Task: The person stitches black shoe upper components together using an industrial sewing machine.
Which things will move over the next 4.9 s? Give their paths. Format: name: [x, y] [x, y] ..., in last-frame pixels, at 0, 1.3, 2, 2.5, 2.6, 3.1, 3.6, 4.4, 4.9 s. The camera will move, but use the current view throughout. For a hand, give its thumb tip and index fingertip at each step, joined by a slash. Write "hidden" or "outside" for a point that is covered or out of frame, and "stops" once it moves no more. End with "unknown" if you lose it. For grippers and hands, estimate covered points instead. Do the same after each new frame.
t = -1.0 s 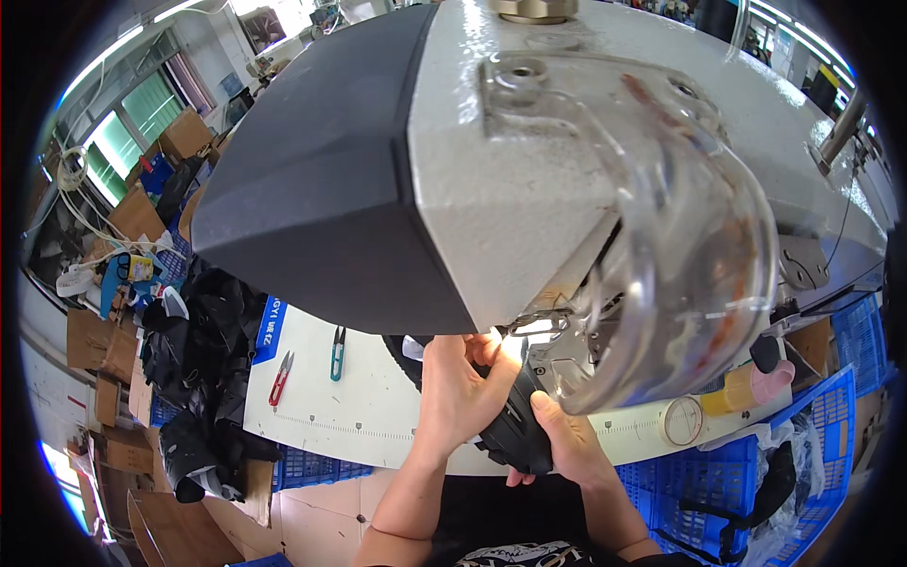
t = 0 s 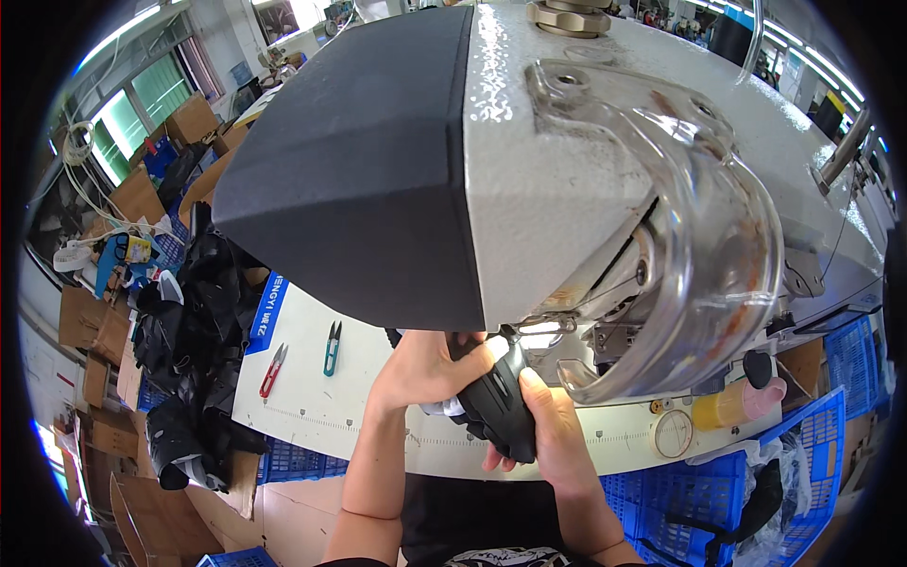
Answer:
black shoe upper: [493, 397] [374, 392] [488, 406] [457, 406] [477, 407] [461, 408] [464, 409] [458, 403] [451, 404]
left hand: [488, 345]/[474, 347] [318, 408]/[292, 392] [479, 339]/[482, 322] [422, 307]/[423, 299] [395, 300]/[393, 297] [506, 357]/[469, 361] [494, 345]/[463, 366] [486, 339]/[457, 368] [479, 341]/[449, 371]
right hand: [530, 375]/[481, 405] [404, 437]/[433, 411] [528, 375]/[533, 361] [508, 393]/[515, 381] [519, 378]/[527, 367] [497, 379]/[515, 398] [504, 377]/[513, 366] [504, 366]/[522, 354] [499, 372]/[513, 367]

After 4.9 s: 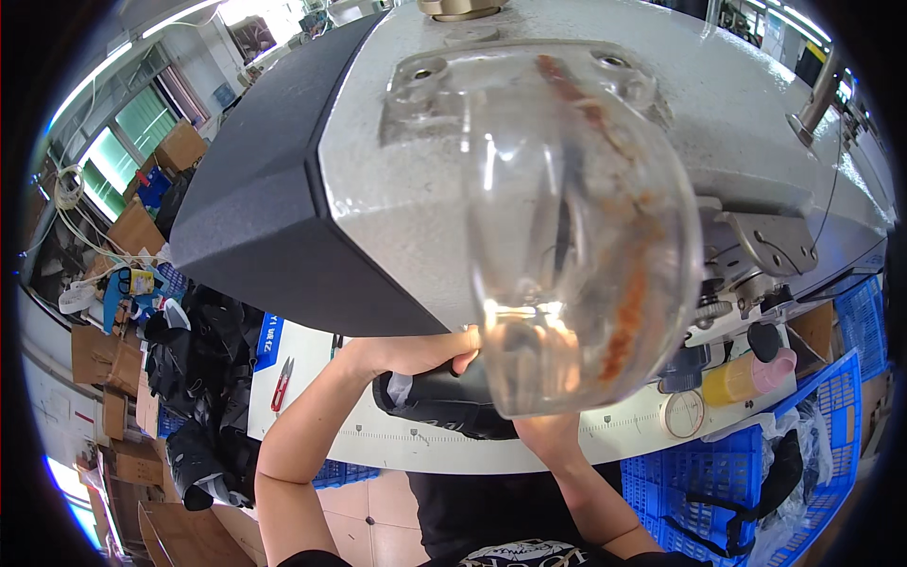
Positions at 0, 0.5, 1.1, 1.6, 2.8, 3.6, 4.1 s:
black shoe upper: [453, 401] [459, 396] [495, 399] [487, 411] [472, 378] [472, 374] [508, 385]
left hand: [477, 336]/[451, 369] [473, 335]/[451, 360] [488, 381]/[468, 376] [502, 358]/[468, 368] [493, 316]/[477, 306] [490, 277]/[479, 266] [505, 397]/[493, 365]
right hand: [497, 365]/[511, 359] [497, 360]/[506, 348] [513, 408]/[525, 383] [521, 405]/[530, 384] [511, 367]/[521, 354] [506, 361]/[514, 351] [561, 341]/[582, 331]

